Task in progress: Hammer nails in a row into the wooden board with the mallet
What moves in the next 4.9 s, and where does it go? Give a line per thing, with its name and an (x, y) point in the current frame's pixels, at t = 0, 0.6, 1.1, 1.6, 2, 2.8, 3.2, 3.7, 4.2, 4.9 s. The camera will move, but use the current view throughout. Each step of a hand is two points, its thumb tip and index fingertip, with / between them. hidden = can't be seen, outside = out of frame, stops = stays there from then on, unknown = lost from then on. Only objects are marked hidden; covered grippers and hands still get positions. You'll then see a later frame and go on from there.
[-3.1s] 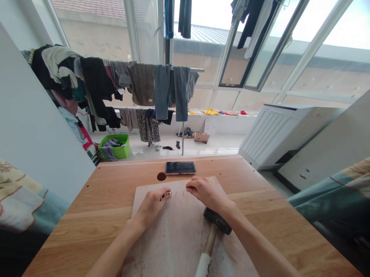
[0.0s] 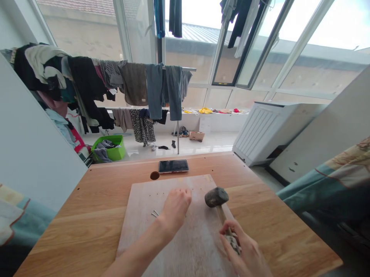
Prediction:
black rubber mallet: (222, 215) (224, 218) (228, 214) (222, 213) (221, 200) (223, 208) (223, 209) (223, 209) (209, 203) (221, 217)
steel nail: hidden hidden hidden hidden hidden hidden (200, 204) (192, 187) stops
left hand: (182, 204)/(189, 202) (201, 189)/(204, 188) (202, 187)/(204, 187) (201, 188)/(204, 189) (201, 188)/(204, 183) (192, 201)/(194, 197) (193, 211)/(202, 211) (194, 188)/(197, 188) (191, 189)/(196, 183) (177, 209)/(186, 207)
right hand: (221, 234)/(222, 236) (222, 231)/(220, 215) (223, 221)/(219, 214) (219, 216)/(218, 210) (217, 202)/(215, 195) (218, 211)/(217, 206) (217, 213)/(217, 206) (218, 212)/(217, 205) (206, 205)/(202, 199) (219, 223)/(216, 214)

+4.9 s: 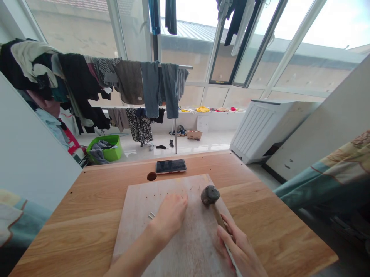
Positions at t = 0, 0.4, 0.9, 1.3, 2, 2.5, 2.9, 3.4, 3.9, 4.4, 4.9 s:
black rubber mallet: (219, 218) (218, 218) (218, 216) (218, 217) (201, 205) (198, 207) (207, 218) (207, 218) (204, 215) (187, 205) (199, 213)
steel nail: hidden hidden hidden hidden hidden hidden (171, 213) (173, 191) stops
left hand: (174, 211)/(184, 208) (181, 195)/(184, 194) (182, 195)/(188, 194) (183, 189)/(186, 189) (181, 190)/(185, 185) (181, 192)/(185, 186) (166, 216)/(169, 217) (170, 191)/(173, 197) (174, 191)/(177, 190) (170, 193)/(175, 191) (165, 220)/(168, 221)
right hand: (217, 224)/(214, 215) (218, 223)/(214, 214) (215, 223)/(212, 214) (217, 223)/(213, 213) (198, 208)/(194, 200) (197, 212)/(192, 203) (206, 228)/(203, 219) (206, 229)/(204, 218) (202, 222)/(198, 213) (184, 210)/(182, 201) (197, 220)/(194, 210)

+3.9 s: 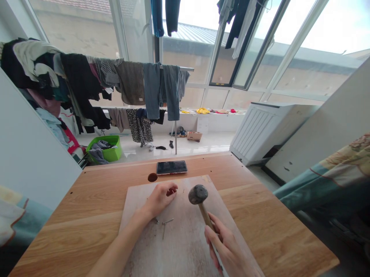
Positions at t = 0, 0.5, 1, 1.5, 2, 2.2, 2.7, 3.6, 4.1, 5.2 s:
black rubber mallet: (206, 217) (188, 207) (201, 215) (204, 217) (203, 217) (201, 214) (183, 207) (196, 211) (193, 214) (174, 207)
steel nail: (169, 222) (169, 222) (171, 221) (165, 193) (168, 193) (169, 192) (167, 193) stops
steel nail: (164, 232) (164, 232) (164, 232) (164, 232) (164, 232) (164, 232) (164, 232) (158, 205) (156, 195) (157, 194)
left hand: (175, 193)/(178, 192) (172, 194)/(176, 192) (166, 221)/(169, 222) (162, 194)/(164, 199) (162, 195)/(165, 201) (168, 193)/(174, 189) (168, 194)/(170, 192) (167, 244)/(175, 235) (160, 194)/(164, 194) (160, 196)/(162, 194)
right hand: (204, 224)/(199, 214) (186, 212)/(183, 202) (199, 221)/(195, 212) (203, 225)/(198, 215) (202, 226)/(197, 216) (200, 222)/(195, 212) (180, 212)/(176, 203) (191, 217)/(189, 207) (191, 220)/(187, 210) (173, 213)/(167, 200)

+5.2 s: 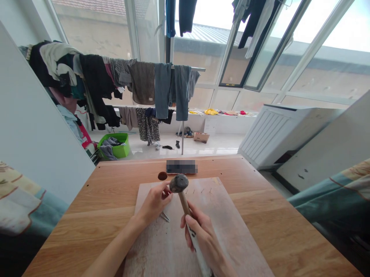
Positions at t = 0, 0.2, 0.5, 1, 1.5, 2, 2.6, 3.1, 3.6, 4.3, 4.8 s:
steel nail: (165, 215) (165, 215) (165, 215) (166, 212) (160, 202) (162, 196) (164, 193) stops
steel nail: (164, 218) (164, 218) (164, 218) (164, 218) (164, 218) (164, 218) (164, 218) (164, 218) (157, 205) (154, 197) (157, 197)
left hand: (170, 195)/(173, 192) (168, 196)/(170, 195) (169, 195)/(170, 190) (159, 215)/(161, 216) (156, 204)/(157, 207) (158, 197)/(164, 202) (164, 194)/(168, 193) (160, 208)/(163, 200) (150, 204)/(152, 204) (149, 199)/(156, 203) (153, 196)/(158, 202)

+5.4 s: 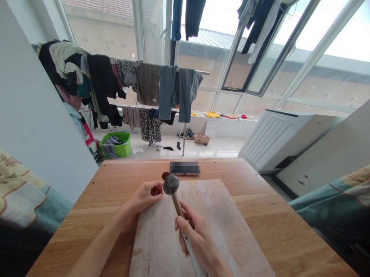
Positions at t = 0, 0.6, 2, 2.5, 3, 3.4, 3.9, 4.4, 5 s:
wooden board: (195, 232) (195, 232) (195, 232) (192, 233) (259, 239) (263, 240) (198, 232) (195, 231) (195, 231)
black rubber mallet: (178, 208) (176, 206) (212, 230) stops
left hand: (162, 195)/(165, 193) (161, 196)/(163, 194) (144, 226)/(149, 212) (146, 244)/(146, 225) (224, 263)/(223, 232) (231, 254)/(229, 230) (153, 219)/(152, 209) (161, 197)/(161, 194) (174, 193)/(176, 192)

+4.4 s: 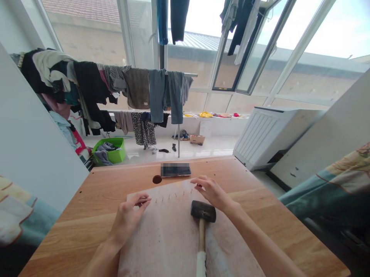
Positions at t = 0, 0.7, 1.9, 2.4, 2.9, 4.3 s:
wooden board: (185, 232) (185, 232) (145, 242) (126, 249) (185, 237) (181, 235)
black rubber mallet: (202, 231) (202, 231) (202, 231) (202, 231) (202, 231) (231, 224)
left hand: (150, 201)/(151, 199) (164, 196)/(166, 195) outside/(82, 257) outside/(62, 263) (141, 234)/(151, 227) (203, 188)/(206, 192)
right hand: (189, 189)/(187, 183) (175, 192)/(173, 186) (204, 234)/(197, 220) (188, 252)/(180, 234) (224, 242)/(224, 239) (231, 232)/(229, 218)

